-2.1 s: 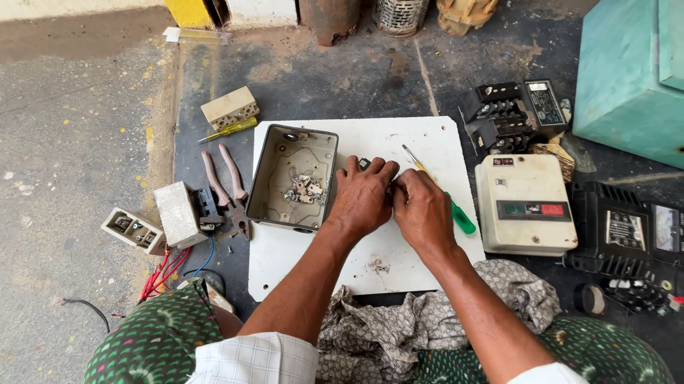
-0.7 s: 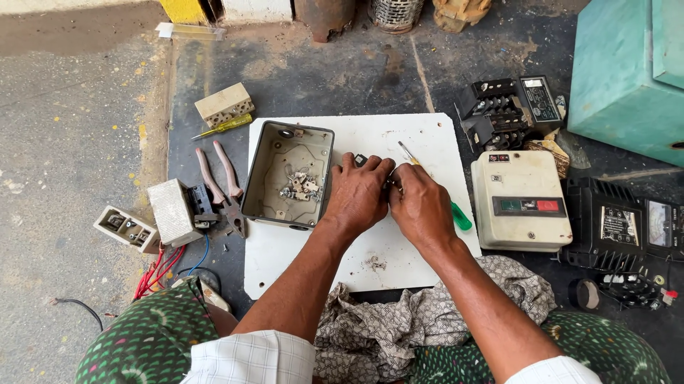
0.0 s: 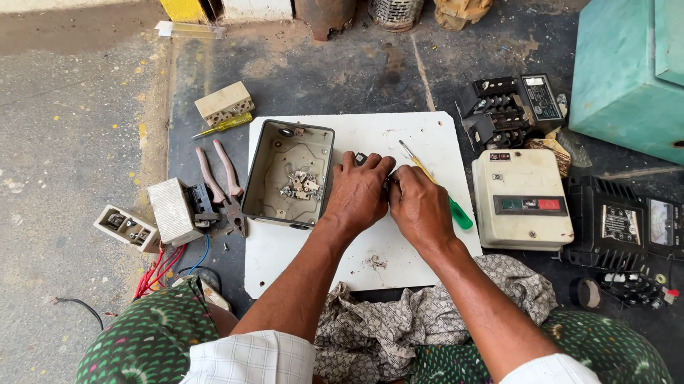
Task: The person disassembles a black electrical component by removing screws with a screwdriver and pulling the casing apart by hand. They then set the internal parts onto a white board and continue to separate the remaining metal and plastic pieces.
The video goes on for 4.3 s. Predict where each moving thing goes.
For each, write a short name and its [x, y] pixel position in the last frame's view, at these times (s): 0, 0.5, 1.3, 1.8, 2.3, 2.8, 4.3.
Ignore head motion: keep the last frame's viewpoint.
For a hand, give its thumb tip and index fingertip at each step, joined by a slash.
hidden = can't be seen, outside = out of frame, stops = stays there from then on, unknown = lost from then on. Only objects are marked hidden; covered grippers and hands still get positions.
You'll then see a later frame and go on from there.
left hand: [383, 190]/[391, 164] [382, 191]/[391, 166] [382, 191]/[390, 164] [383, 190]/[390, 165] [382, 197]/[390, 158] [385, 206]/[393, 155] [380, 194]/[380, 173]
right hand: [398, 183]/[399, 182] [397, 183]/[401, 184] [397, 183]/[399, 182] [396, 184]/[397, 181] [429, 211]/[430, 209] [396, 203]/[413, 171] [416, 184]/[409, 160]

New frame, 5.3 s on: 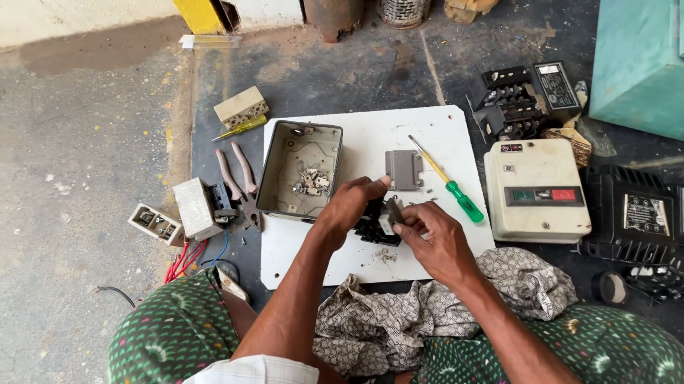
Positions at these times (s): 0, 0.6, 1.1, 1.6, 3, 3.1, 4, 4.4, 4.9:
dark gray metal magnet core: [394, 211] [420, 211] [419, 231] hidden [425, 231] stops
white plastic coil bobbin: [387, 221] [388, 215] [384, 225] [395, 222] [452, 196] [453, 195] [447, 219] stops
left hand: [384, 182]/[383, 201] [382, 188]/[373, 190] [379, 201]/[380, 193] [388, 199]/[389, 198] [387, 201]/[393, 196] [385, 200]/[390, 196] [383, 198]/[387, 194] [388, 201]/[393, 202] [398, 206]/[395, 207]
right hand: [396, 228]/[399, 220] [427, 217]/[421, 216] [431, 230]/[434, 232] [386, 242]/[403, 201] [473, 192]/[443, 192] [473, 193]/[443, 195] [454, 220]/[469, 216] [391, 243]/[395, 224] [397, 241]/[395, 233]

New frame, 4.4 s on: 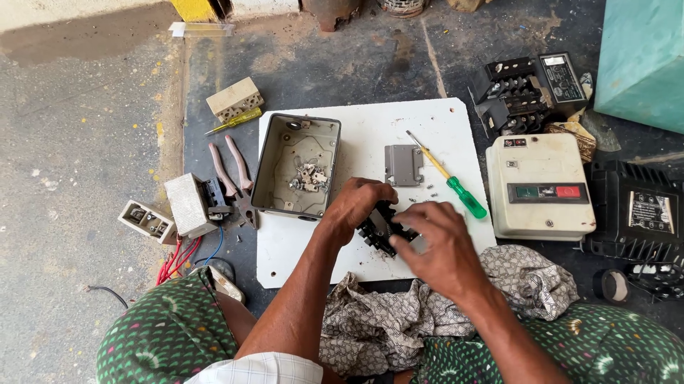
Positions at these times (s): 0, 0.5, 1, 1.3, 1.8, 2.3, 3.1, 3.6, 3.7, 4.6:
black contactor body: [383, 227] [383, 233] [380, 232] [381, 230] [384, 223] [381, 195] [396, 234] [369, 217] [368, 221] [372, 240]
left hand: [392, 199]/[396, 200] [401, 204]/[399, 205] [398, 197]/[400, 201] [399, 195]/[396, 203] [393, 189]/[385, 189] [402, 199]/[388, 175] [403, 268]/[384, 198] [370, 240]/[362, 181] [355, 241]/[361, 190] [357, 258]/[365, 211]
right hand: [395, 242]/[398, 223] [400, 239]/[398, 231] [394, 241]/[390, 227] [393, 239]/[391, 231] [413, 199]/[413, 190] [425, 202]/[418, 189] [406, 231]/[413, 229] [396, 255]/[399, 223] [391, 254]/[395, 218] [395, 243]/[391, 213]

